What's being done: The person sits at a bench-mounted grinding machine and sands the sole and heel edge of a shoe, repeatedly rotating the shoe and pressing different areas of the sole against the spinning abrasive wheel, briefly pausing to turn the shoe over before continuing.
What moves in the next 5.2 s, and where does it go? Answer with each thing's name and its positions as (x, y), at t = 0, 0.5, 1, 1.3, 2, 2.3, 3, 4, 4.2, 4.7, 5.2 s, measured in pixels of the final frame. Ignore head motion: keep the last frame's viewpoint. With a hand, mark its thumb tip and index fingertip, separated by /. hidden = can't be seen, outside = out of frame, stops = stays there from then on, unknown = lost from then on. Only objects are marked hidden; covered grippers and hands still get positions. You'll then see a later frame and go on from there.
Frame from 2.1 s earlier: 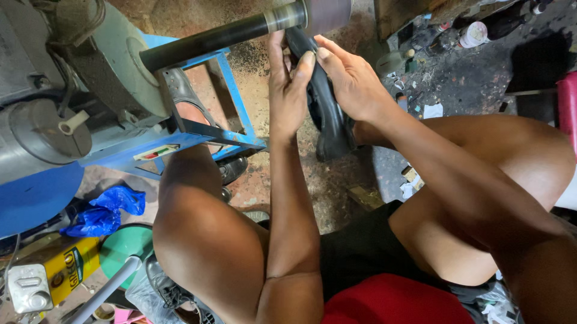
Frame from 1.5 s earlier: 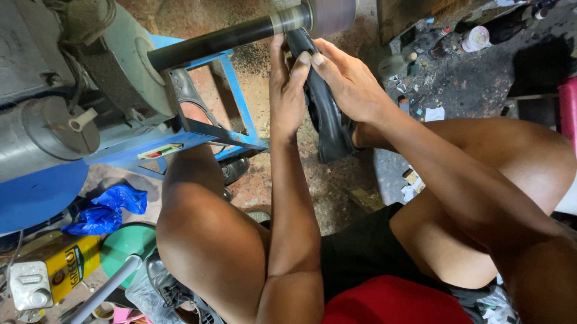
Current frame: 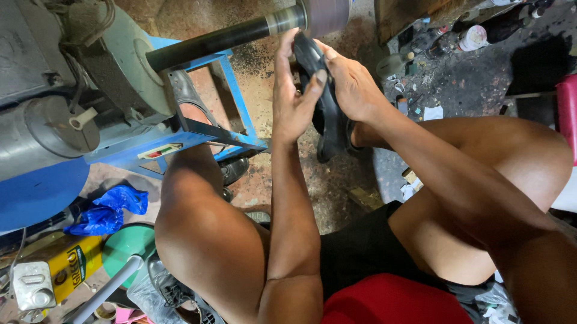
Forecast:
left hand: (323, 73)/(295, 30) (302, 47)/(286, 19) (305, 55)/(290, 27) (308, 62)/(286, 29) (298, 46)/(279, 14) (302, 55)/(291, 28) (325, 76)/(296, 30) (310, 61)/(289, 28) (314, 63)/(288, 26) (320, 76)/(291, 33) (323, 86)/(295, 32)
right hand: (331, 50)/(310, 41) (312, 44)/(310, 55) (320, 52)/(310, 46) (322, 59)/(314, 40) (313, 48)/(307, 43) (317, 52)/(310, 49) (329, 58)/(316, 47) (320, 49)/(314, 41) (321, 49)/(315, 39) (327, 61)/(311, 43) (329, 52)/(313, 42)

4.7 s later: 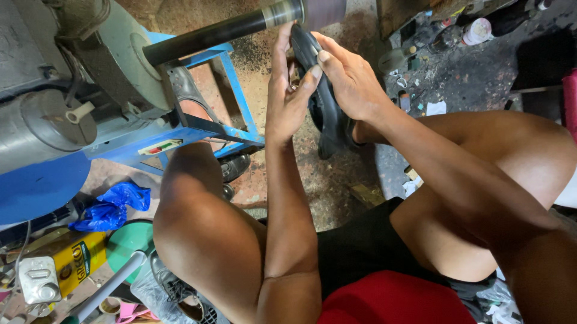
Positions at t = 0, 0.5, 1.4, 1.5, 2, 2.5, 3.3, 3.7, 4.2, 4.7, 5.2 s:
black leather shoe: (324, 90) (324, 88) (319, 88) (319, 88) (322, 92) (320, 92) (316, 88) (317, 88) (317, 88) (317, 85) (312, 79)
left hand: (319, 69)/(289, 26) (322, 80)/(293, 25) (303, 50)/(287, 21) (304, 53)/(284, 22) (310, 60)/(287, 25) (322, 81)/(293, 31) (314, 69)/(288, 24) (314, 67)/(286, 20) (319, 71)/(290, 22) (321, 80)/(293, 26) (317, 79)/(292, 22)
right hand: (326, 54)/(310, 37) (327, 45)/(312, 36) (316, 42)/(314, 34) (317, 42)/(316, 30) (323, 51)/(311, 36) (321, 57)/(309, 41) (310, 48)/(306, 35) (312, 43)/(316, 30) (320, 51)/(316, 35) (321, 56)/(311, 35) (313, 48)/(316, 31)

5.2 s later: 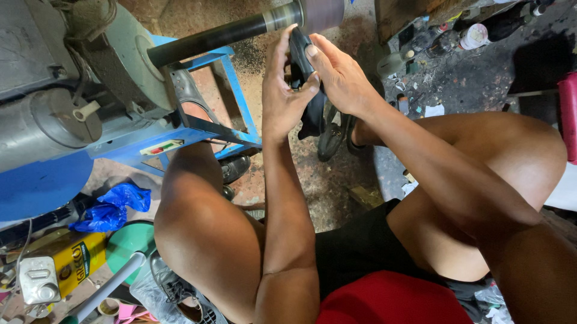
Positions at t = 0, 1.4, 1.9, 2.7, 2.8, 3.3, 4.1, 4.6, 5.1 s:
black leather shoe: (311, 81) (306, 67) (304, 73) (312, 86) (312, 86) (313, 83) (306, 73) (305, 71) (303, 67)
left hand: (315, 81)/(292, 26) (322, 84)/(295, 34) (315, 80)/(290, 31) (320, 66)/(284, 24) (320, 68)/(284, 23) (319, 82)/(292, 24) (322, 71)/(286, 21) (319, 78)/(294, 23) (322, 81)/(293, 28)
right hand: (312, 51)/(314, 35) (318, 55)/(303, 45) (311, 60)/(299, 34) (308, 47)/(309, 44) (310, 49)/(309, 42) (316, 60)/(307, 41) (308, 45)/(307, 49) (312, 51)/(304, 48) (315, 59)/(302, 46)

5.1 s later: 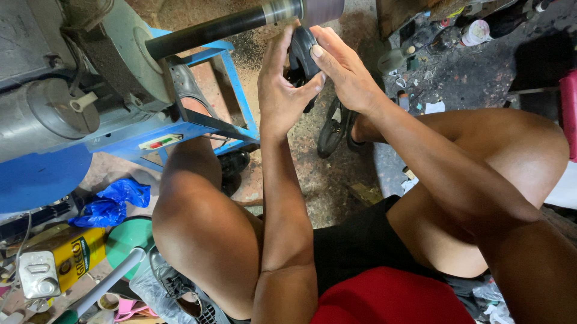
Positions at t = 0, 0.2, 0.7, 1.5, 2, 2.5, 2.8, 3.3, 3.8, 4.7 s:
black leather shoe: (303, 61) (301, 59) (301, 50) (297, 47) (299, 48) (298, 48) (294, 43) (295, 45) (299, 48) (274, 47)
left hand: (321, 76)/(293, 21) (321, 79)/(294, 24) (314, 71)/(287, 21) (314, 66)/(287, 18) (310, 70)/(286, 19) (315, 69)/(289, 22) (316, 65)/(286, 19) (314, 64)/(288, 19) (310, 68)/(288, 19) (259, 36)/(282, 35)
right hand: (315, 53)/(302, 40) (311, 54)/(302, 31) (296, 56)/(303, 44) (294, 50)/(298, 32) (294, 53)/(300, 40) (293, 51)/(302, 40) (290, 44)/(298, 32) (293, 48)/(300, 34) (294, 52)/(299, 37) (285, 59)/(283, 30)

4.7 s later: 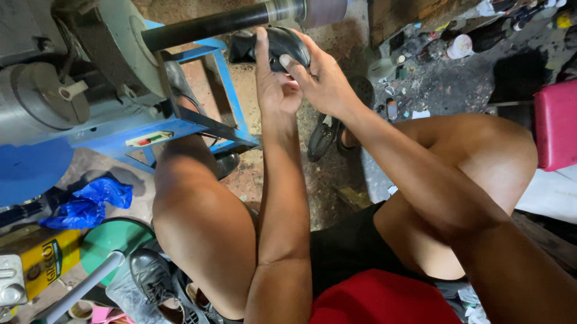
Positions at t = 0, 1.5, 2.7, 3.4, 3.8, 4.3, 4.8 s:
black leather shoe: (272, 48) (278, 39) (283, 41) (283, 40) (283, 40) stops
left hand: (257, 36)/(279, 36) (264, 24)/(283, 24) (268, 32)/(288, 32) (265, 21)/(288, 23) (268, 28)/(289, 27) (272, 35)/(291, 34) (275, 41)/(288, 36)
right hand: (284, 60)/(282, 31) (285, 43)/(304, 49) (291, 53)/(300, 43) (287, 44)/(307, 50) (291, 46)/(302, 40) (290, 48)/(301, 39) (317, 42)/(294, 38)

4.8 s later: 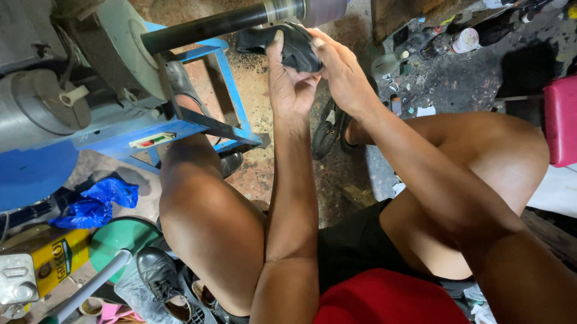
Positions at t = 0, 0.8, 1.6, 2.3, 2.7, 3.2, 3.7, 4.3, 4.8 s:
left hand: (275, 40)/(289, 34) (267, 29)/(289, 26) (265, 25)/(289, 21) (272, 31)/(292, 29) (274, 32)/(293, 30) (277, 33)/(297, 30) (280, 42)/(287, 31) (267, 27)/(284, 25) (269, 24)/(285, 25)
right hand: (318, 41)/(295, 37) (292, 49)/(295, 47) (290, 40)/(312, 53) (298, 48)/(297, 31) (300, 50)/(302, 34) (304, 57)/(315, 26) (322, 43)/(300, 35) (295, 49)/(287, 45) (299, 44)/(314, 56)

